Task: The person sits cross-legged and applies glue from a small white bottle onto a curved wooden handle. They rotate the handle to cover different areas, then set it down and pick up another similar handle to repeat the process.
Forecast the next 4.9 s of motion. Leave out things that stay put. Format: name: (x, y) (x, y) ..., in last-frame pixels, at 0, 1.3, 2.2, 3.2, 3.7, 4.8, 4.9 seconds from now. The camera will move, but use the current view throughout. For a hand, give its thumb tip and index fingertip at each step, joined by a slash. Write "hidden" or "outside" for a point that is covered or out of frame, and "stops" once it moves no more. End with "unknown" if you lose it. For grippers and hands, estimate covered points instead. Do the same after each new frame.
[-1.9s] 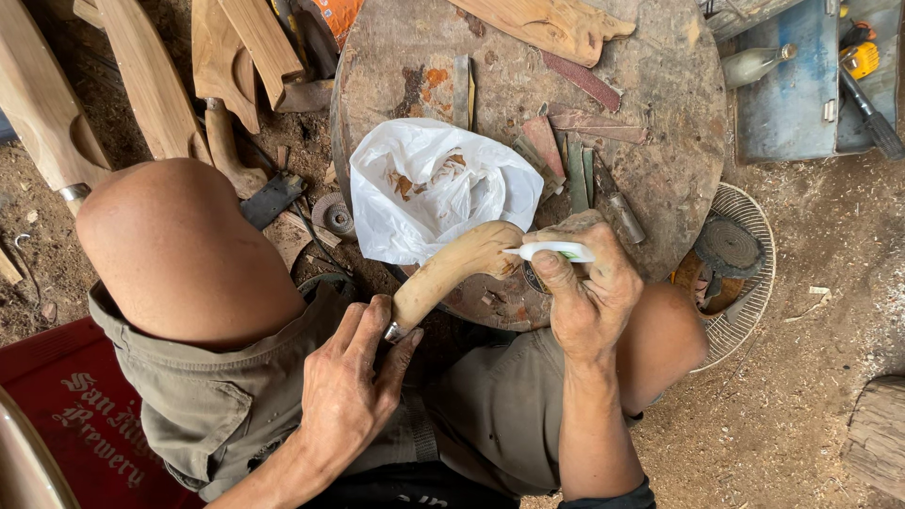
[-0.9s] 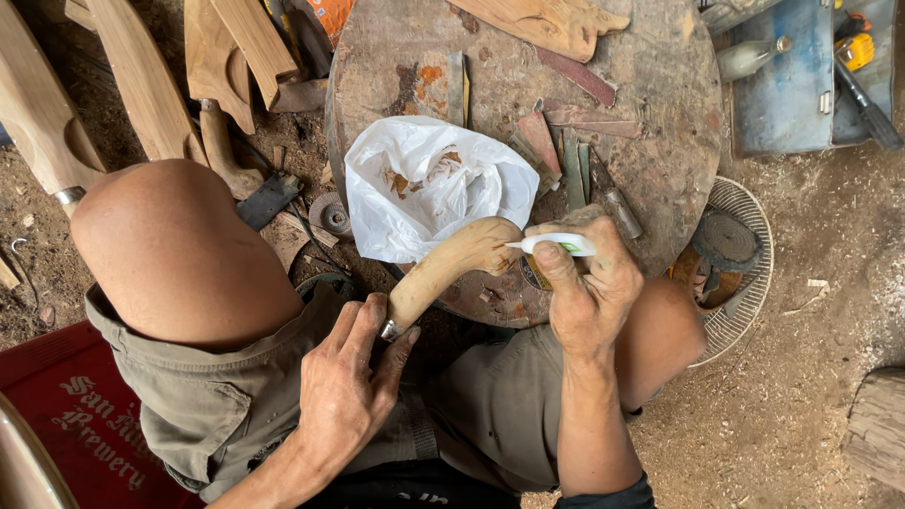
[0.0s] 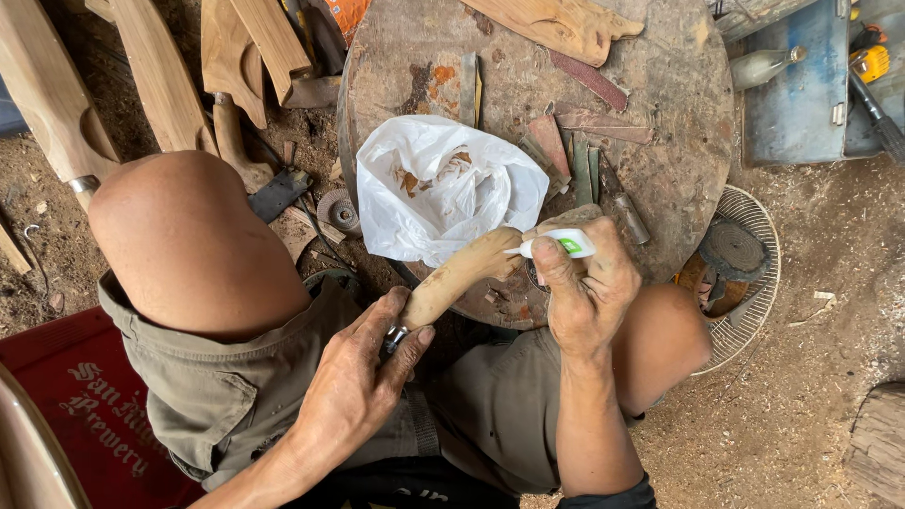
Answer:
machete with curved wooden handle: (448, 281) (441, 246) (440, 247) (447, 249) (449, 256) stops
small white glue bottle with green label: (557, 245) (578, 220) (581, 220) (586, 222) (613, 224) (596, 218) (593, 225)
left hand: (428, 335)/(414, 296) (452, 291)/(443, 264) (449, 291)/(439, 265) (425, 250)/(433, 265) (447, 300)/(443, 280) (460, 301)/(447, 278) (460, 303)/(445, 281)
right hand: (543, 239)/(547, 237) (567, 215)/(556, 204) (569, 210)/(559, 200) (576, 213)/(571, 201) (605, 218)/(598, 201) (579, 209)/(571, 198) (578, 219)/(568, 205)

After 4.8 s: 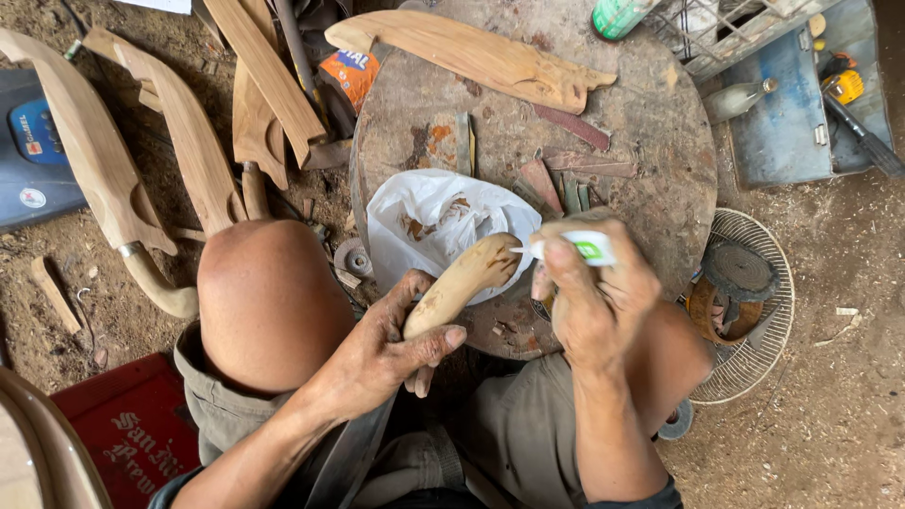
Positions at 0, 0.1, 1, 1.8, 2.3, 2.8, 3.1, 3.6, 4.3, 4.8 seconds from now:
machete with curved wooden handle: (448, 293) (449, 294) (444, 297) (449, 298) (449, 296) (448, 293) (447, 297) (446, 294) (452, 309) (467, 306)
small white glue bottle with green label: (573, 249) (569, 255) (576, 244) (562, 252) (555, 256) (562, 261) (546, 270) (545, 269) (634, 249) (623, 262)
left hand: (461, 331)/(450, 312) (461, 333)/(449, 315) (454, 337)/(443, 320) (456, 339)/(448, 318) (459, 338)/(449, 317) (459, 334)/(448, 315) (459, 334)/(447, 317) (459, 331)/(445, 313) (461, 363)/(459, 321) (453, 321)/(469, 303)
right hand: (556, 242)/(551, 233) (555, 251)/(547, 239) (560, 236)/(553, 234) (545, 244)/(539, 241) (534, 251)/(533, 242) (542, 257)/(539, 247) (525, 265)/(521, 253) (525, 264)/(521, 252) (631, 246)/(632, 231) (629, 263)/(616, 249)

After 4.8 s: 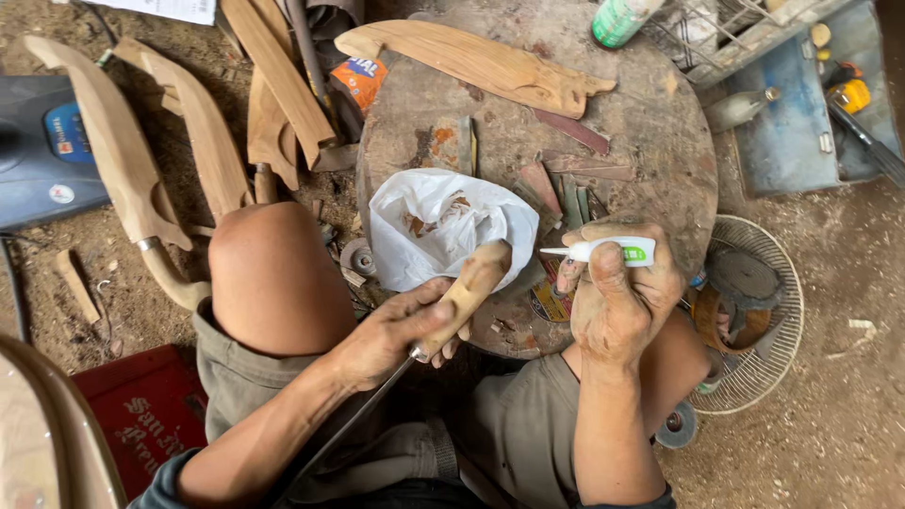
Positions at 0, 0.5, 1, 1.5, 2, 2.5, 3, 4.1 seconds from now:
machete with curved wooden handle: (462, 298) (461, 299) (464, 299) (465, 304) (433, 323) (342, 251) (334, 291) (372, 312)
small white glue bottle with green label: (608, 252) (583, 260) (537, 274) (533, 266) (622, 279) (583, 289) (391, 284) (375, 281)
left hand: (448, 311)/(466, 296) (461, 334)/(467, 333) (466, 327)/(461, 352) (472, 344)/(466, 355) (457, 376)/(457, 332) (354, 346)/(380, 270) (350, 344)/(366, 307) (374, 360)/(363, 332)
right hand: (613, 252)/(603, 240) (580, 264)/(570, 253) (518, 272)/(521, 255) (514, 263)/(516, 245) (623, 288)/(608, 266) (562, 310)/(559, 253) (371, 292)/(384, 270) (350, 289)/(369, 280)

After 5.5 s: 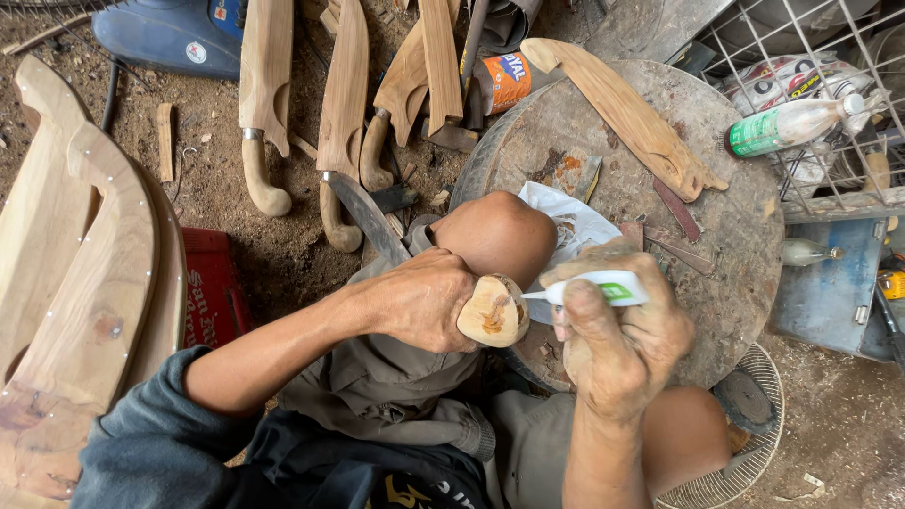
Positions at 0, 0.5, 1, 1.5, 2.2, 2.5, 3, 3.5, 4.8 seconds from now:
machete with curved wooden handle: (491, 312) (489, 311) (490, 304) (488, 300) (485, 288) (486, 278) stops
small white glue bottle with green label: (594, 290) (588, 292) (605, 312) (611, 311) (604, 312) (584, 301) (601, 297) (599, 306) (591, 290)
right hand: (580, 285)/(577, 273) (578, 291)/(574, 282) (585, 305)/(582, 287) (598, 302)/(596, 289) (587, 307)/(585, 294) (577, 300)/(576, 287) (587, 291)/(584, 283) (587, 299)/(584, 284) (579, 287)/(578, 276)

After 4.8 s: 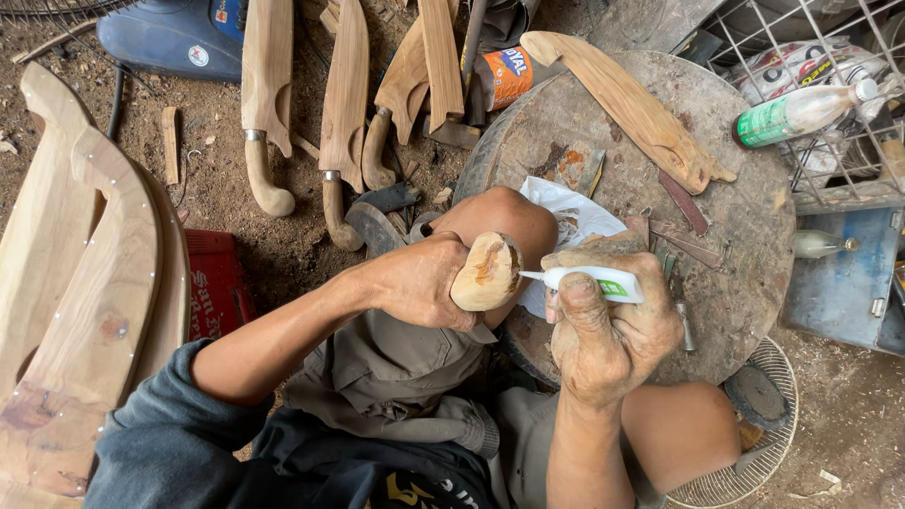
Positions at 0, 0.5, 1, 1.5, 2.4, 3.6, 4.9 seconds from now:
machete with curved wooden handle: (485, 276) (485, 276) (486, 277) (486, 276) (486, 273) (505, 254) (505, 247)
small white glue bottle with green label: (591, 283) (590, 286) (591, 287) (591, 281) (585, 301) (627, 285) (590, 265)
left hand: (466, 322)/(474, 300) (467, 325)/(473, 303) (467, 326)/(490, 303) (468, 323)/(469, 305) (468, 321)/(471, 305) (481, 310)/(484, 303) (490, 304)/(494, 304)
right hand: (579, 279)/(578, 268) (579, 283)/(580, 267) (579, 286)/(579, 267) (576, 278)/(576, 265) (569, 299)/(573, 285) (621, 282)/(615, 270) (579, 262)/(585, 250)

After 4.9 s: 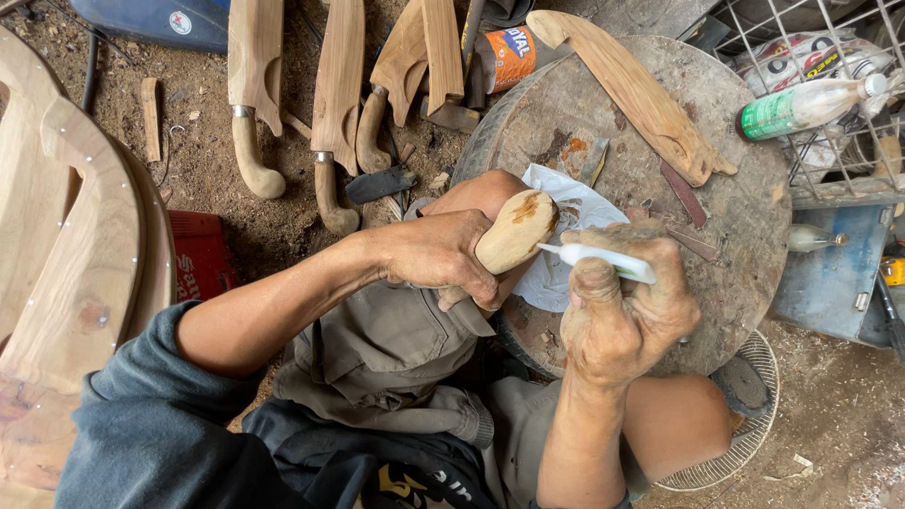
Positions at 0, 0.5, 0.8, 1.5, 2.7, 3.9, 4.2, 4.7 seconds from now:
machete with curved wooden handle: (509, 238) (510, 236) (510, 235) (511, 232) (506, 238) (535, 225) (570, 219) (566, 215)
small white glue bottle with green label: (604, 262) (596, 267) (590, 271) (598, 266) (616, 245) (653, 257) (685, 274) (630, 262)
left hand: (492, 296)/(495, 296) (495, 290)/(496, 291) (492, 290)/(493, 291) (491, 291)/(496, 291) (486, 293)/(488, 293) (536, 289)/(506, 280) (561, 295)/(537, 263) (556, 275)/(549, 253)
right hand: (595, 259)/(598, 245) (579, 266)/(586, 247) (565, 269)/(582, 249) (572, 264)/(582, 250) (603, 243)/(601, 232) (648, 261)/(652, 242) (675, 280)/(680, 250) (616, 260)/(624, 245)

